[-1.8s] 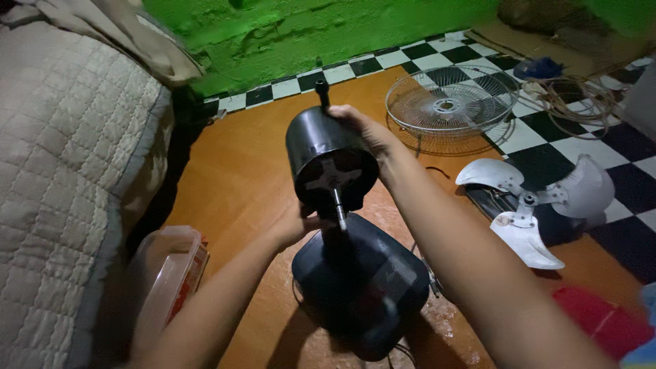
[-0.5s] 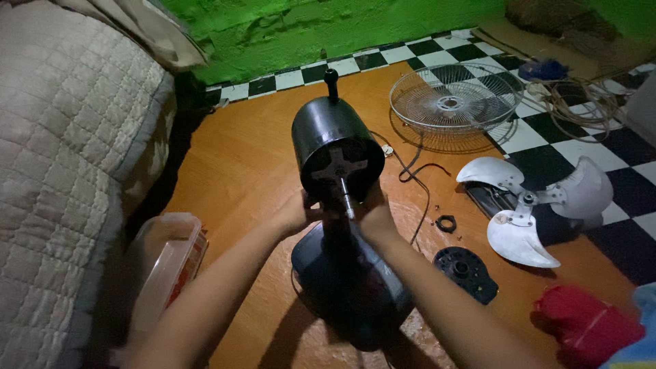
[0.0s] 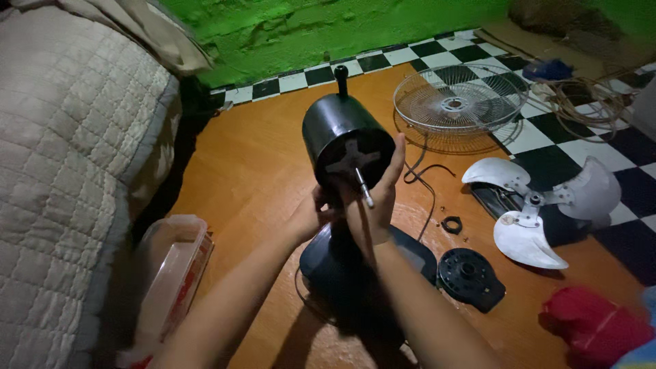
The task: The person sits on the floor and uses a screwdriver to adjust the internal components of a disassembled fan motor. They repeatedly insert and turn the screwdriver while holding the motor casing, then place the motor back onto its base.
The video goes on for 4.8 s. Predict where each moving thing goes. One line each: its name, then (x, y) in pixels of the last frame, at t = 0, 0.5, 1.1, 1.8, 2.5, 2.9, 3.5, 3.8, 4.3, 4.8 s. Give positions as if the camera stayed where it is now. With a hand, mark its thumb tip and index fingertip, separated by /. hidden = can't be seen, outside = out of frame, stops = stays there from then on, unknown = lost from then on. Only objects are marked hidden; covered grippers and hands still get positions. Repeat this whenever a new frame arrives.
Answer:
black fan body with motor and base: (343, 195) (345, 201) stops
left hand: (342, 213)/(338, 183) (308, 176)/(293, 134) (330, 177)/(325, 98) (333, 166)/(324, 100) (325, 181)/(319, 103) (326, 183)/(330, 104) (333, 186)/(324, 103) (329, 180)/(317, 100) (323, 187)/(319, 102) (335, 185)/(316, 106)
right hand: (332, 175)/(407, 139) (372, 207)/(419, 152) (385, 196)/(380, 166) (374, 190)/(384, 165) (379, 220)/(376, 187) (377, 210)/(363, 198) (386, 209)/(379, 177) (404, 192)/(416, 162) (373, 224)/(372, 210) (368, 227)/(364, 217)

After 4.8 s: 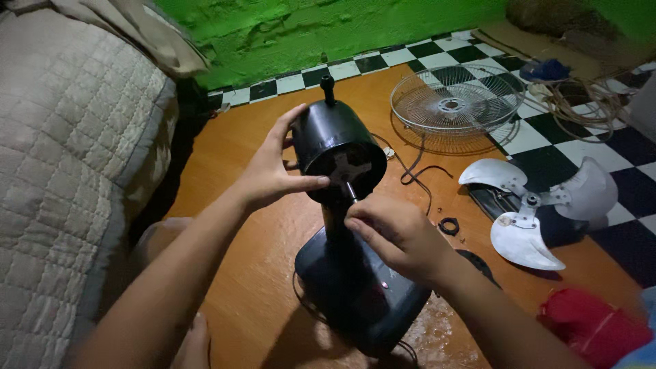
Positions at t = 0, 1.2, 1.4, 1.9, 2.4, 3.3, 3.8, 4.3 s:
round black motor cover: (477, 266) (477, 266) (477, 266) (477, 266) (477, 266) (451, 272) stops
left hand: (324, 186)/(305, 106) (326, 178)/(298, 111) (313, 177)/(289, 110) (325, 224)/(292, 148) (337, 233)/(319, 179) (319, 201)/(274, 135) (318, 98)/(319, 105) (318, 107)/(320, 106)
right hand: (356, 228)/(352, 218) (382, 163)/(376, 131) (390, 160)/(392, 129) (374, 218)/(377, 185) (377, 364)/(369, 346) (451, 302)/(470, 251) (450, 306)/(463, 253) (444, 304)/(462, 254)

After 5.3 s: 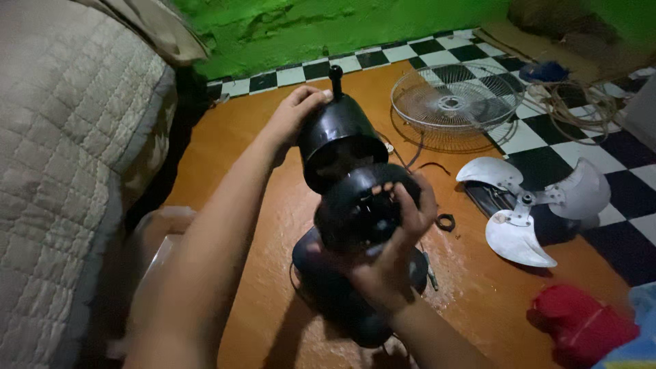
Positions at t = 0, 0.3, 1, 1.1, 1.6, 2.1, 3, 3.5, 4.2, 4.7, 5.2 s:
black fan body with motor and base: (330, 184) (324, 176) (331, 212) (332, 215) (331, 215) (333, 216) (338, 207) stops
round black motor cover: (367, 210) (353, 198) (337, 173) (337, 173) (340, 174) (341, 172) (347, 170) stops
left hand: (328, 94)/(326, 100) (327, 96)/(325, 100) (327, 96)/(326, 103) (326, 97)/(326, 102) (329, 96)/(328, 101) (327, 98)/(330, 99) (318, 203)/(295, 103) (325, 197)/(302, 104) stops
right hand: (312, 244)/(402, 188) (304, 235)/(394, 182) (315, 191)/(373, 144) (314, 192)/(373, 145) (313, 203)/(376, 147) (306, 201)/(374, 143) (364, 197)/(370, 110) (357, 202)/(365, 118) (361, 207)/(364, 171) (370, 213)/(363, 173) (367, 213)/(360, 178)

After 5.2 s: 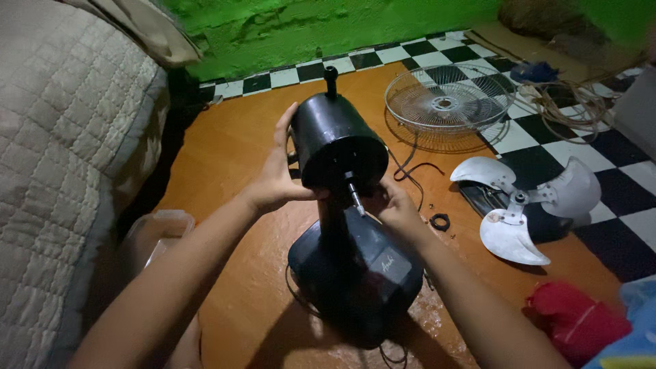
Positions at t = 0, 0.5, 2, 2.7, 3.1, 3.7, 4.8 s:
black fan body with motor and base: (336, 205) (355, 198) (350, 204) (346, 201) (332, 199) (323, 203) (327, 206)
round black motor cover: (345, 169) (359, 166) (352, 166) (355, 164) (339, 165) (354, 161) (355, 163)
left hand: (324, 196)/(294, 105) (326, 200)/(295, 103) (347, 210)/(331, 169) (274, 118)/(314, 116) (280, 123)/(316, 118) (268, 137)/(314, 129) (335, 221)/(326, 188)
right hand: (365, 214)/(357, 179) (372, 176)/(364, 95) (376, 214)/(355, 182) (322, 221)/(390, 162) (297, 198)/(376, 159) (325, 201)/(354, 156) (424, 298)/(425, 271)

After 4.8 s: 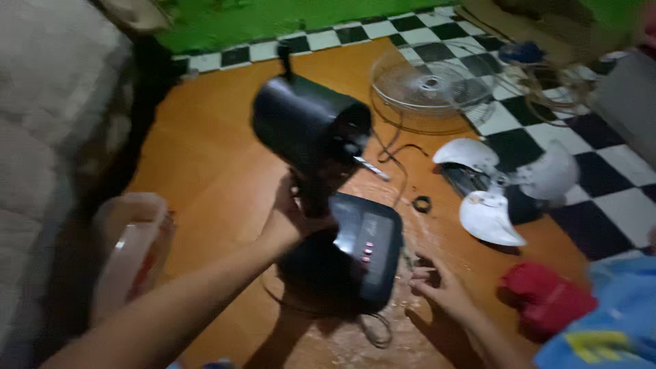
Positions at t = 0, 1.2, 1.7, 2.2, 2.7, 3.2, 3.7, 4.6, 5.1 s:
black fan body with motor and base: (316, 190) (322, 193) (319, 195) (331, 197) (331, 197) (324, 198) (309, 143) (286, 136) (289, 141)
round black motor cover: (346, 144) (320, 146) (310, 150) (310, 151) (310, 151) (310, 149) (303, 87) (277, 69) (282, 75)
black power cord: (402, 190) (402, 190) (402, 190) (402, 190) (402, 190) (402, 190) (402, 190) (390, 235) (363, 253)
left hand: (324, 205)/(314, 171) (323, 199)/(317, 185) (322, 203)/(317, 192) (373, 284)/(369, 280) (398, 294)/(410, 295) (336, 209)/(326, 184) (325, 143)/(320, 135) (298, 138)/(275, 112) (295, 166)/(273, 154)
right hand: (412, 281)/(413, 254) (425, 282)/(426, 263) (425, 282)/(426, 263) (427, 259)/(422, 249) (413, 305)/(416, 263) (384, 259)/(387, 259) (367, 210)/(368, 214) (390, 240)/(387, 234) (361, 272)/(358, 260)

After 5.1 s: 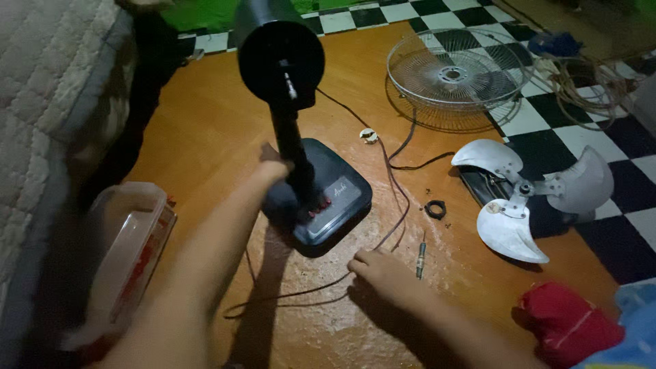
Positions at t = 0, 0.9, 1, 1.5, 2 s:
round black motor cover: (283, 62) (287, 81) stops
black power cord: (359, 265) (328, 265) (306, 271) (265, 322) (274, 282)
left hand: (294, 161)/(271, 147) (212, 227)/(210, 217) (200, 219)/(194, 209) (145, 229)/(164, 212) (265, 259)/(274, 247)
right hand: (357, 283)/(354, 270) (451, 236)/(452, 217) (426, 252)/(422, 229) (294, 360)/(276, 328) (289, 303)/(278, 279)

